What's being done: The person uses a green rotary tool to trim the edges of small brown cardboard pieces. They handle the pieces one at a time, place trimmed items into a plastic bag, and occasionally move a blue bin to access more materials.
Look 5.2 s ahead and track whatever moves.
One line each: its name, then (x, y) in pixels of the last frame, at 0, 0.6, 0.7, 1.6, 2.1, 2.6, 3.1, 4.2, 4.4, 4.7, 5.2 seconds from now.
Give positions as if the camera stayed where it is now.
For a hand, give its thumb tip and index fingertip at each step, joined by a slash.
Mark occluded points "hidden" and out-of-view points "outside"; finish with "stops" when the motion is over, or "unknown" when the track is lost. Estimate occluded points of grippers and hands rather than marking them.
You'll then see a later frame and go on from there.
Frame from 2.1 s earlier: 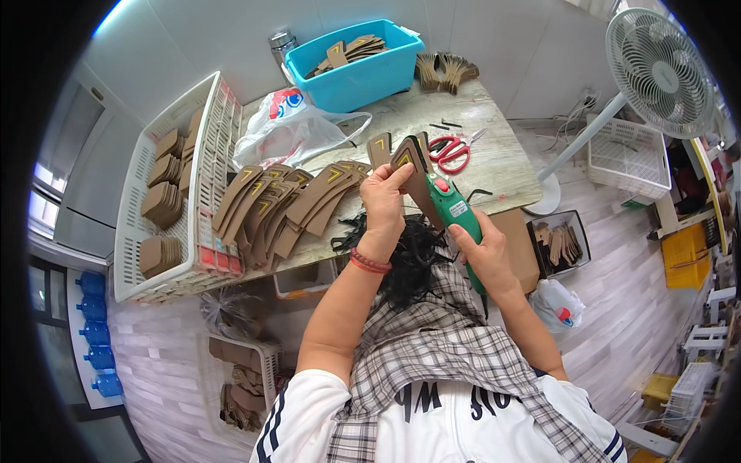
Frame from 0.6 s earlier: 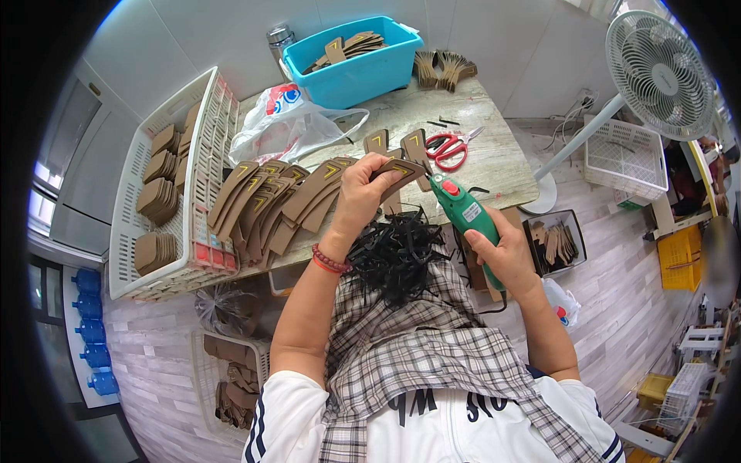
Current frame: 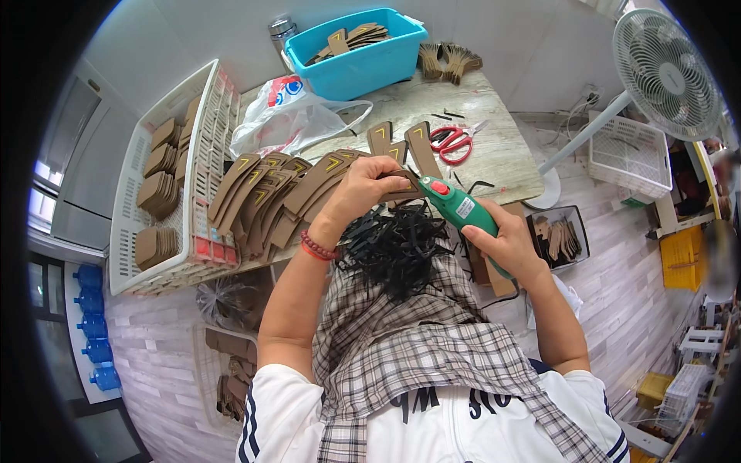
green electric cutter: (462, 211) (475, 216) (474, 217) (447, 207) (455, 202) (465, 202) (470, 209) (467, 210) (478, 219) stops
brown chevron piece: (396, 159) (396, 159) (396, 159) (404, 167) (418, 179) (407, 187) (397, 173) (334, 168) (329, 171) hidden hidden
brown chevron piece: (421, 149) (421, 149) (421, 149) (421, 149) (421, 149) (421, 149) (421, 149) (421, 149) (421, 149) (421, 149) (440, 139)
left hand: (405, 182)/(406, 183) (375, 153)/(368, 143) (395, 159)/(385, 146) (390, 150)/(391, 152) (408, 166)/(411, 168) (405, 169)/(408, 167) (395, 167)/(396, 165) (339, 158)/(337, 160) (334, 154)/(329, 143) (415, 148)/(404, 129) (415, 151)/(421, 134)
right hand: (466, 231)/(469, 207) (474, 230)/(477, 216) (472, 231)/(475, 219) (446, 226)/(454, 208) (451, 221)/(458, 203) (461, 222)/(467, 203) (468, 228)/(474, 208) (467, 228)/(472, 207) (478, 237)/(482, 220) stops

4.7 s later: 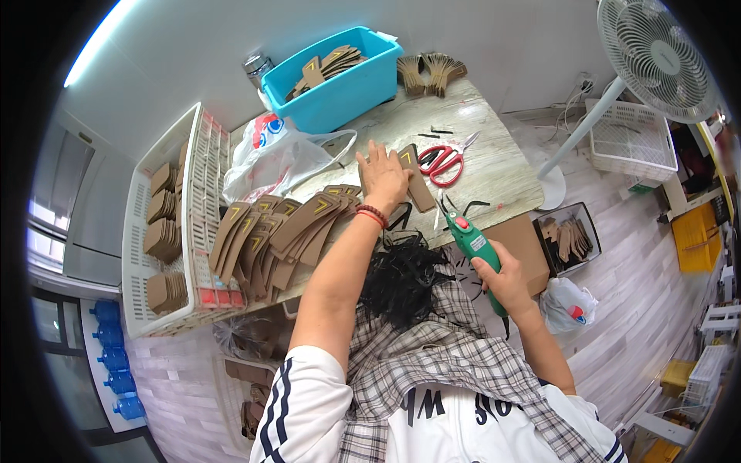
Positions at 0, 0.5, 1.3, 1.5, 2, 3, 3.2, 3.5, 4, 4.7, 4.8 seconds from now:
green electric cutter: (476, 245) (471, 243) (452, 232) (454, 232) (460, 229) (460, 240) (457, 245) (455, 249) (452, 251) (468, 247) (470, 245)
brown chevron piece: (416, 177) (418, 173) (382, 222) (385, 236) (403, 262) (355, 256) (350, 258) (345, 264) (349, 271) hidden hidden
left hand: (407, 171)/(393, 152) (407, 175)/(411, 156) (391, 177)/(384, 176) (400, 183)/(391, 183) (414, 201)/(410, 203) (378, 200)/(382, 197) (373, 202)/(374, 199) (371, 202)/(369, 201) (377, 208)/(376, 209) (322, 182)/(316, 172) (335, 179)/(329, 169)
right hand: (474, 262)/(479, 246) (471, 258)/(475, 244) (451, 251)/(457, 235) (451, 250)/(457, 233) (456, 247)/(462, 229) (457, 262)/(463, 238) (458, 267)/(464, 242) (458, 272)/(464, 246) (456, 275)/(459, 248) (466, 264)/(471, 245) (467, 264)/(472, 245)

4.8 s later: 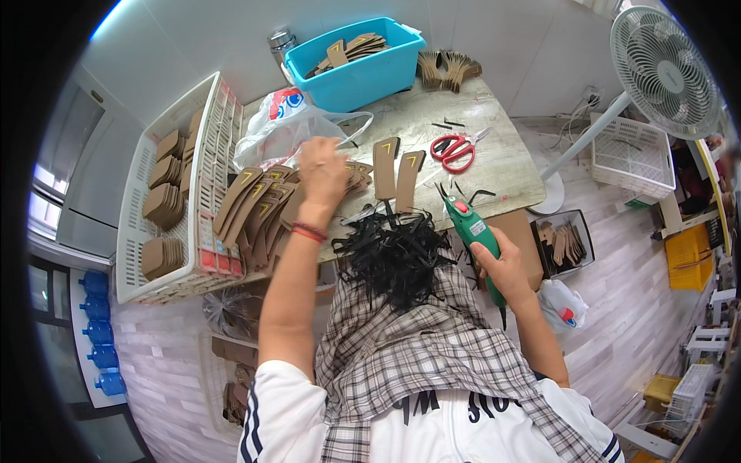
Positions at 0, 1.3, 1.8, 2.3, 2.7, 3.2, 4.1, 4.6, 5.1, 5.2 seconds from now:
green electric cutter: (475, 229) (463, 211) (471, 207) (475, 212) (474, 217) (472, 228) (469, 224) (472, 226) (459, 211) (459, 210)
brown chevron piece: (408, 181) (426, 179) (437, 202) (415, 196) (403, 191) (399, 192) hidden hidden hidden hidden
brown chevron piece: (386, 167) (386, 167) (386, 167) (386, 167) (386, 167) (386, 167) (386, 167) (408, 160) (417, 167) (417, 170)
left hand: (347, 157)/(343, 146) (418, 167)/(417, 166) (426, 182)/(428, 181) (413, 178)/(417, 175) (403, 178)/(408, 175) (398, 186)/(398, 184) (348, 149)/(340, 141) (399, 172)/(394, 153) (401, 151)/(399, 150) (403, 151)/(401, 150)
right hand: (472, 247)/(476, 231) (460, 225)/(466, 213) (466, 222)/(471, 207) (472, 230)/(477, 212) (472, 237)/(479, 216) (474, 248)/(478, 224) (466, 241)/(471, 223) (470, 240)/(474, 227) (458, 227)/(464, 214) (457, 227)/(463, 214)

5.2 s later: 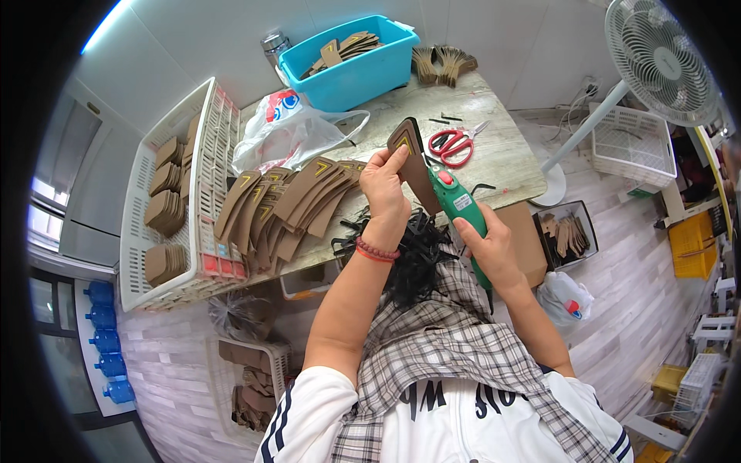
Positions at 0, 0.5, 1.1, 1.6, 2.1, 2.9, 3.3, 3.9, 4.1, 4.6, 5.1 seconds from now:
green electric cutter: (460, 205) (468, 201) (478, 203) (480, 207) (478, 215) (473, 216) (477, 222) (461, 200) (462, 198) (471, 194) (482, 196)
brown chevron piece: (413, 164) (433, 180) (413, 186) (410, 176) (407, 178) (341, 170) (293, 183) stops
brown chevron piece: hidden (393, 167) (393, 167) (393, 167) (393, 167) (393, 167) (394, 176) (410, 156) (420, 160) (438, 177) (421, 184)
left hand: (401, 148)/(400, 146) (426, 164)/(424, 162) (413, 168)/(414, 164) (408, 165)/(412, 163) (404, 168)/(406, 168) (340, 159)/(342, 161) (389, 164)/(381, 154) (400, 139)/(400, 139) (411, 143)/(408, 142) (431, 161)/(432, 156) (419, 167)/(423, 165)
right hand: (458, 222)/(464, 208) (464, 216)/(469, 202) (476, 222)/(480, 207) (478, 224)/(482, 206) (479, 235)/(484, 213) (470, 236)/(475, 214) (478, 238)/(482, 224) (460, 216)/(466, 204) (460, 213)/(465, 201) (467, 208)/(472, 196) (478, 214)/(483, 201)

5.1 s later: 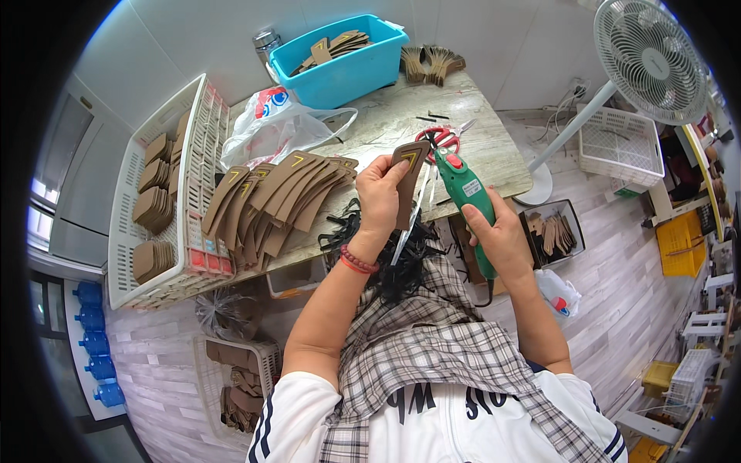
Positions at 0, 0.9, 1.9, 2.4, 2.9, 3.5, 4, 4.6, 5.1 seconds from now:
green electric cutter: (468, 191) (467, 200) (451, 201) (436, 160) (426, 149) (424, 149) (428, 154) stops
pile of brown chevron pieces: (273, 206) (273, 206) (273, 206) (273, 206) (267, 195) (270, 191) (248, 186) (241, 204) (242, 208)
brown chevron piece: (408, 177) (397, 161) (376, 184) hidden hidden hidden hidden hidden hidden
left hand: (406, 163)/(410, 160) (394, 155)/(398, 157) (376, 176)/(376, 180) (321, 173)/(289, 145) (319, 192)/(311, 147) (319, 176)/(313, 131) (273, 159)/(248, 112) (289, 209)/(244, 180) (262, 196)/(230, 187)
right hand: (464, 208)/(470, 196) (465, 217)/(469, 202) (455, 219)/(460, 200) (432, 177)/(439, 144) (417, 165)/(426, 132) (414, 164)/(423, 130) (340, 189)/(349, 185) (284, 195)/(301, 197) (279, 196)/(294, 194)

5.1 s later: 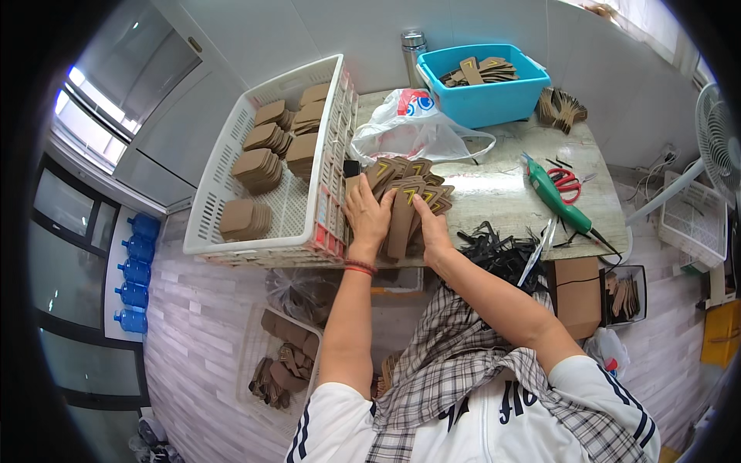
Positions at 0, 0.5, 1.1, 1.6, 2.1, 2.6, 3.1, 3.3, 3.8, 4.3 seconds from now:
pile of brown chevron pieces: (398, 203) (440, 193) (436, 195) (437, 194) (440, 193) (440, 193) (446, 203) (440, 202) (409, 137) (415, 142)
left hand: (393, 193)/(360, 175) (429, 180)/(406, 175) (369, 184)/(372, 188) (389, 183)/(395, 185) (413, 186)/(402, 189) (418, 191)/(418, 190) (433, 210)/(422, 196) (429, 213)/(417, 195) (399, 151)/(386, 142) (403, 155)/(389, 147)
right hand: (413, 199)/(422, 200) (464, 175)/(463, 180) (463, 176)/(463, 178) (466, 176)/(464, 178) (462, 176)/(461, 183) (457, 177)/(455, 184) (461, 194)/(456, 198) (459, 194)/(456, 192) (424, 140)/(425, 138) (427, 141)/(428, 141)

